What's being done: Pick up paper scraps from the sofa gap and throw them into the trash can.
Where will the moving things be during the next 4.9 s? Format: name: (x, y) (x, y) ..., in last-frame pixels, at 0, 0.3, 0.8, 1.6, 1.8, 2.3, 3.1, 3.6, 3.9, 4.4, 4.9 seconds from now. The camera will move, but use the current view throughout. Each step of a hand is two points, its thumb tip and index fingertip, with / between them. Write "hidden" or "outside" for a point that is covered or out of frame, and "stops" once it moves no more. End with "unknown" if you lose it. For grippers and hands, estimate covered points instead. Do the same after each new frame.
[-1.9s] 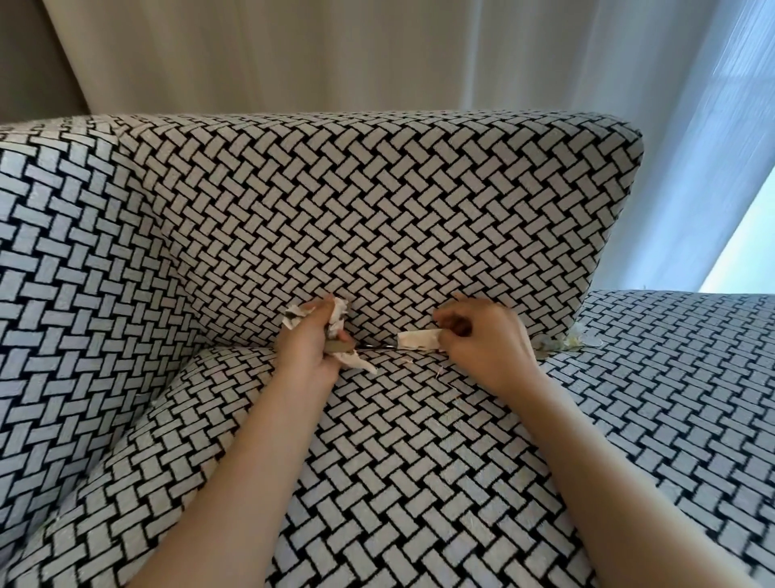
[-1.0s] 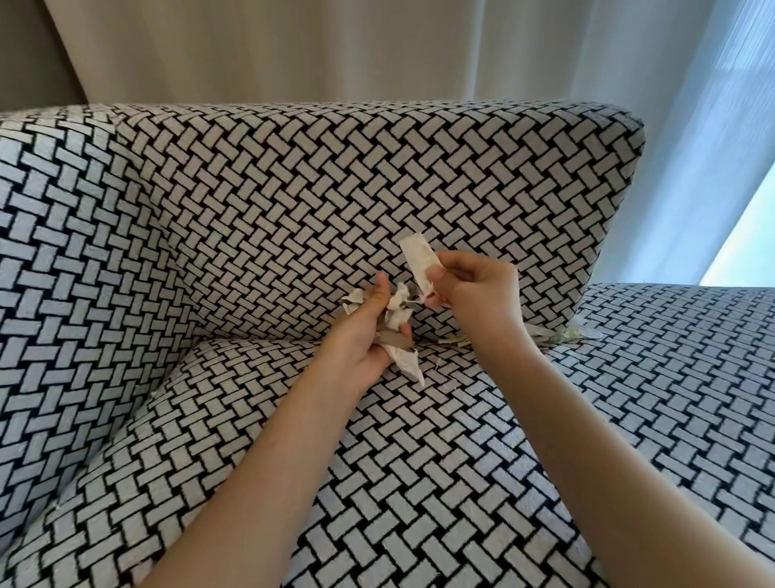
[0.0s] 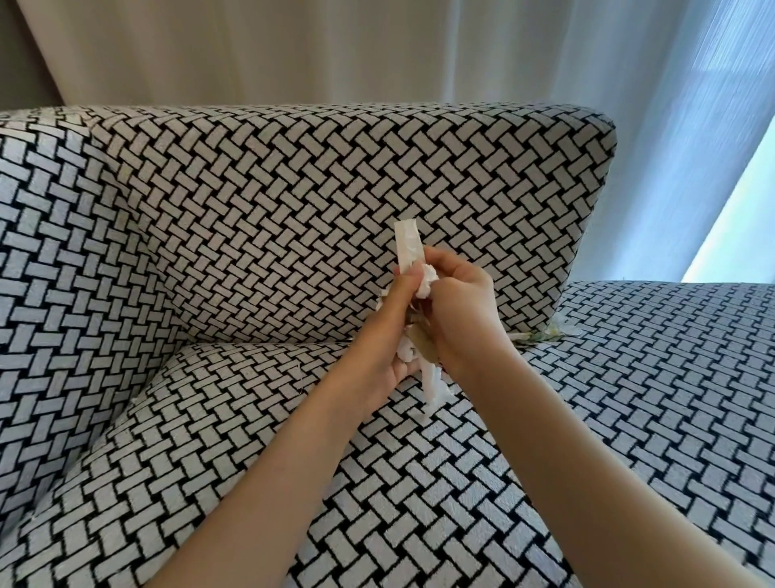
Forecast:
bunch of crumpled paper scraps: (413, 327) (404, 316) (369, 315) (341, 315) (341, 314) (320, 298) (350, 320) (374, 290) (357, 288) (347, 282) (419, 349)
folded white paper strip: (408, 244) (404, 263) hidden hidden hidden hidden hidden hidden hidden hidden hidden
balloon-print wrapper strip: (521, 337) (521, 337) (420, 328) (418, 457) (385, 459) (364, 431) (349, 490) (400, 410) (419, 405) (405, 370) (437, 421)
left hand: (424, 262)/(447, 284) (428, 270)/(432, 285) (386, 282)/(385, 295) (360, 318)/(336, 321) (345, 318)/(330, 311) (339, 324)/(337, 327) (403, 312)/(369, 356) (428, 278)/(416, 312) (388, 295)/(383, 304) (368, 301)/(366, 294) (459, 399)/(439, 368)
right hand: (409, 278)/(394, 256) (425, 287)/(412, 266) (395, 313)/(375, 302) (395, 297)/(360, 277) (379, 343)/(355, 296) (398, 332)/(374, 327) (373, 402)/(367, 376) (410, 313)/(389, 301) (388, 343)/(397, 273) (429, 397)/(433, 390) (440, 341)/(436, 345)

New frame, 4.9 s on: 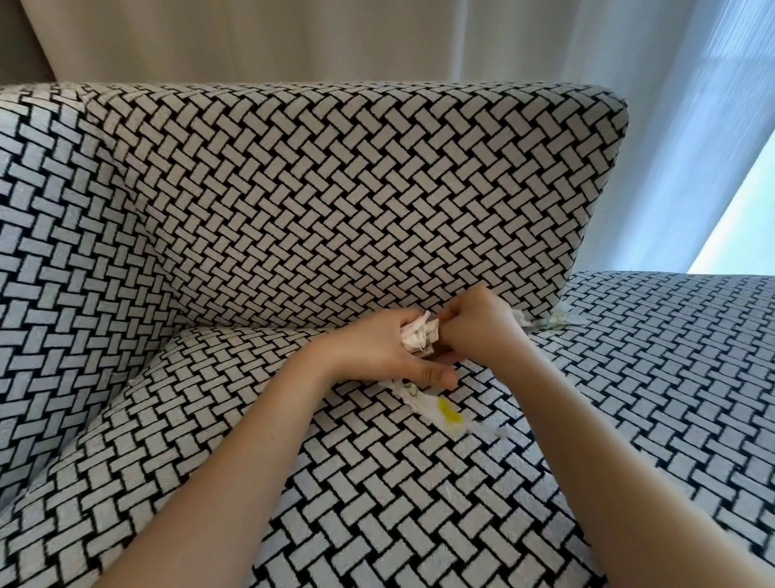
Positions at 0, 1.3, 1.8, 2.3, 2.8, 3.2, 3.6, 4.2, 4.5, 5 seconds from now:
bunch of crumpled paper scraps: (419, 335) (402, 305) (390, 306) (374, 334) (383, 336) (380, 311) (379, 307) (371, 316) (375, 309) (348, 333)
balloon-print wrapper strip: (436, 407) (412, 387) (414, 378) (405, 412) (411, 368) hidden hidden hidden hidden hidden
white tissue scrap: hidden (462, 275) (444, 292) (431, 318) (417, 345) (407, 323) (382, 330) (378, 318) (383, 307) (352, 329)
left hand: (458, 385)/(439, 354) (426, 313)/(415, 309) (405, 305)/(397, 324) (420, 367)/(392, 367) (400, 366)/(390, 360) (391, 306)/(401, 299) (409, 314)/(407, 288) (380, 308)/(389, 295) (383, 292)/(381, 284) (357, 307)/(345, 299)
right hand: (441, 327)/(436, 332) (473, 261)/(460, 262) (449, 272)/(439, 278) (403, 339)/(408, 336) (405, 304)/(399, 316) (403, 291)/(400, 300) (418, 300)/(401, 297) (408, 349)/(402, 358) (414, 312)/(405, 325) (412, 377)/(414, 361)

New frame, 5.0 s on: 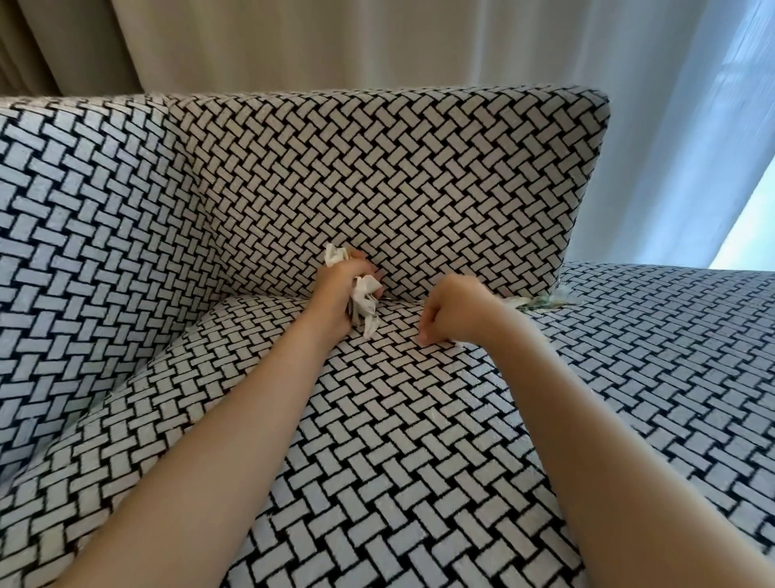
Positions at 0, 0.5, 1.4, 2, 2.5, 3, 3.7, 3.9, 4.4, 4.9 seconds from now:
bunch of crumpled paper scraps: (362, 295) (379, 345) outside hidden hidden hidden hidden hidden hidden hidden
left hand: (372, 278)/(362, 268) (384, 308)/(374, 308) (77, 539)/outside unknown
right hand: (415, 337)/(419, 326) (412, 338)/(399, 334) outside unknown

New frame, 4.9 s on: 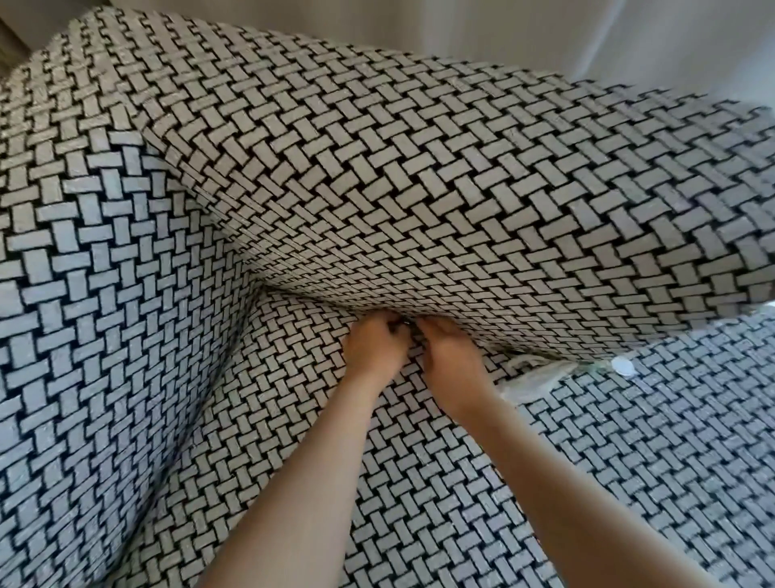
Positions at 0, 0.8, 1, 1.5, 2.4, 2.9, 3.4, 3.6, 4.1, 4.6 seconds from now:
handful of silver coins: hidden hidden hidden hidden (286, 371) (281, 356) (294, 351) hidden hidden hidden
left hand: (399, 319)/(402, 313) (351, 326)/(362, 315) (356, 333)/(369, 316) (357, 322)/(374, 323) (288, 341)/(297, 345) (280, 328)/(293, 328) (281, 326)/(304, 319) (267, 327)/(293, 322) (247, 366)/(258, 361) (231, 375)/(223, 386)
right hand: (430, 348)/(413, 310) (415, 325)/(410, 325) (412, 326)/(404, 316) (350, 342)/(341, 328) (319, 325)/(320, 317) (323, 326)/(323, 311) (310, 309)/(296, 300) (289, 370)/(277, 374) (228, 357)/(232, 353) (226, 336)/(245, 332)

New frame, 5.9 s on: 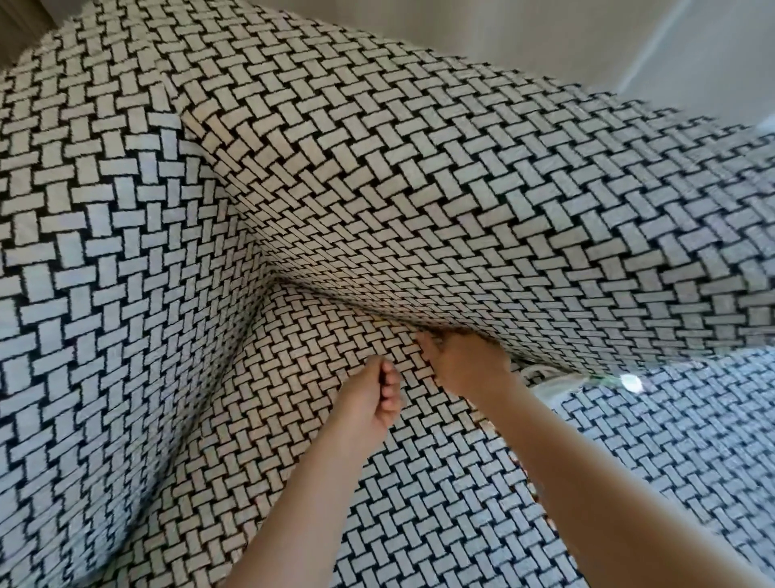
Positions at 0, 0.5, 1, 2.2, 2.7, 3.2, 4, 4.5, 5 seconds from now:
handful of silver coins: hidden hidden hidden hidden hidden (547, 413) (553, 398) (554, 410) (524, 419)
silver coin: (631, 383) (631, 383) (631, 383) hidden (590, 382) (546, 397) hidden hidden hidden
translucent white plastic strip: (557, 387) (557, 387) (557, 387) (557, 387) (557, 387) (557, 387) (557, 387) (557, 387) (549, 417)
left hand: (382, 356)/(389, 368) (424, 370)/(434, 384) (462, 365)/(472, 379) (560, 386)/(542, 374) (547, 382)/(553, 396) (545, 386)/(582, 399) (550, 367)/(583, 381) (551, 379)/(581, 389) (526, 387)/(553, 395)
right hand: (420, 334)/(436, 349) (434, 359)/(466, 332) (505, 349)/(504, 338) (577, 389)/(565, 369) (608, 387)/(594, 390) (569, 401)/(557, 398) (608, 372)/(592, 369) (612, 404)/(609, 392) (587, 399)/(577, 399)

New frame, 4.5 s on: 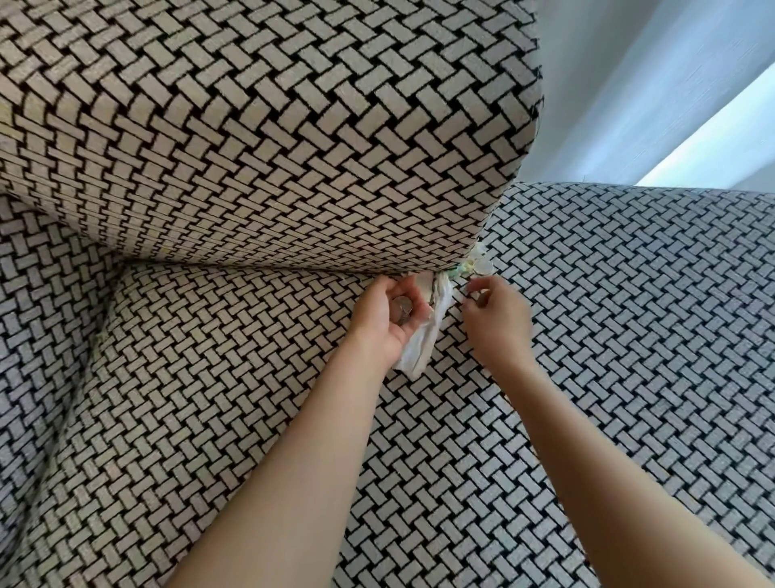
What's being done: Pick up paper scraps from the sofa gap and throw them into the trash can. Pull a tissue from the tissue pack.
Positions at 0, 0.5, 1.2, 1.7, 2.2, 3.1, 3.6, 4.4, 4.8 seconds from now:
handful of silver coins: (401, 309) (370, 325) (343, 331) (341, 330) (288, 354) hidden hidden hidden hidden
translucent white plastic strip: (425, 332) (409, 324) (374, 279) (381, 276) (389, 284) stops
left hand: (397, 282)/(416, 282) (369, 295)/(388, 294) (342, 304)/(359, 299) (340, 303)/(357, 299) (242, 333)/(280, 316) outside outside outside outside
right hand: (463, 290)/(465, 281) (442, 293)/(438, 296) (406, 290)/(407, 278) (417, 285)/(408, 285) (311, 324)/(274, 327) outside unknown

